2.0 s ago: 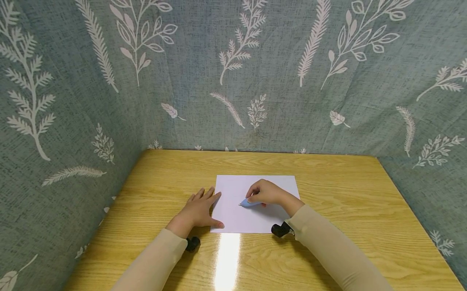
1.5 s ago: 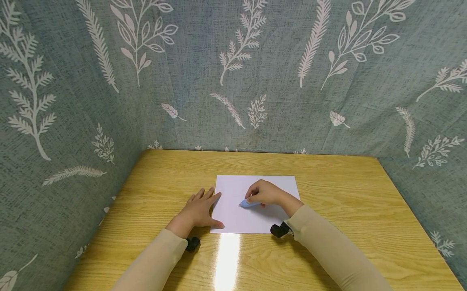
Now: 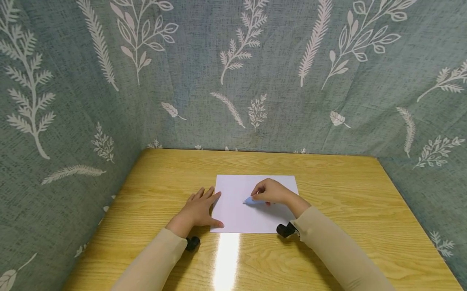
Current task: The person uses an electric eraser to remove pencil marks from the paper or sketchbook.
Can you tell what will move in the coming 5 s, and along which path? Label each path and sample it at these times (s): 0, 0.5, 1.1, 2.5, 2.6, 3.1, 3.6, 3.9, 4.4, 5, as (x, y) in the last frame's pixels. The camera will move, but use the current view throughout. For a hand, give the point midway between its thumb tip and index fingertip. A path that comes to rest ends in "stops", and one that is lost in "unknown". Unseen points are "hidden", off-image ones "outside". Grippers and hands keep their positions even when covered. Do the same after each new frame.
light blue electric eraser: (255, 201) (254, 202) (253, 202) (259, 197) (260, 197) (273, 194) (287, 198) (293, 200) (297, 202) (290, 200)
right hand: (245, 197) (246, 198) (244, 199) (249, 195) (251, 194) (263, 191) (277, 195) (284, 197) (288, 198) (281, 196)

